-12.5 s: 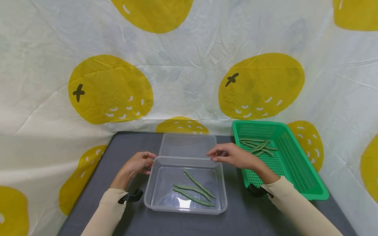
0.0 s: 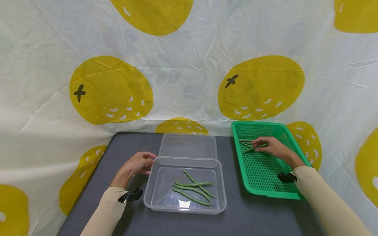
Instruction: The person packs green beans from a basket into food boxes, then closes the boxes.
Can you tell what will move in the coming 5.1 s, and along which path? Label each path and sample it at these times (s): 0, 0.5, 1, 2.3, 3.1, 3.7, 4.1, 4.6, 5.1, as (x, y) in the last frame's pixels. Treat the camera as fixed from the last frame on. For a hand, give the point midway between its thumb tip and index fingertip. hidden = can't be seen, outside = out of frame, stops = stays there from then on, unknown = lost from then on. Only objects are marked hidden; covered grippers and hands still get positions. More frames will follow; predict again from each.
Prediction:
green bean: (254, 149) (254, 149) (258, 152) (257, 146) (255, 145) (245, 147) (236, 150) (230, 151) (224, 154)
right hand: (259, 147) (260, 149) (261, 151) (259, 144) (256, 143) (247, 146) (239, 150) (232, 151) (224, 153)

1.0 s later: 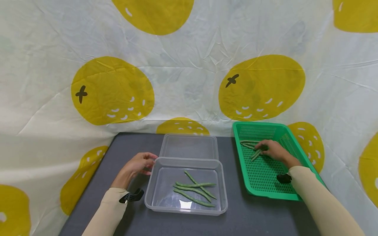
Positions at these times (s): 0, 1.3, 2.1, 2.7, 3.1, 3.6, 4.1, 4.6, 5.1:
green bean: (259, 151) (258, 145) (256, 145) (246, 147) (237, 149) (231, 151) (224, 154) (216, 157) (207, 161)
right hand: (262, 151) (260, 144) (257, 143) (248, 146) (240, 149) (233, 150) (225, 153) (215, 155) (207, 160)

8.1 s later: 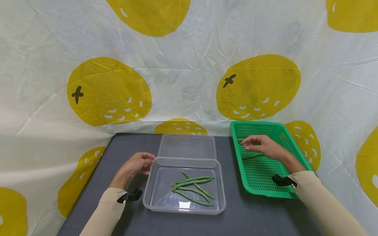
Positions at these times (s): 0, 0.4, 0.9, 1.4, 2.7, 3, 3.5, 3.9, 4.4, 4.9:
green bean: (258, 155) (258, 155) (258, 155) (257, 156) (255, 150) (254, 150) (250, 149) (245, 149) (239, 151) (234, 153)
right hand: (249, 147) (255, 148) (258, 152) (260, 155) (260, 149) (258, 148) (253, 147) (249, 147) (242, 150) (236, 151)

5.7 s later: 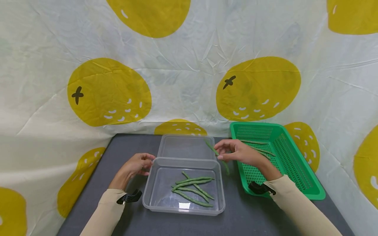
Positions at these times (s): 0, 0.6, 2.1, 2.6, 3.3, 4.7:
green bean: (219, 156) (208, 162) (191, 182) stops
right hand: (221, 155) (210, 163) (227, 156) (242, 148) (252, 146) (257, 152)

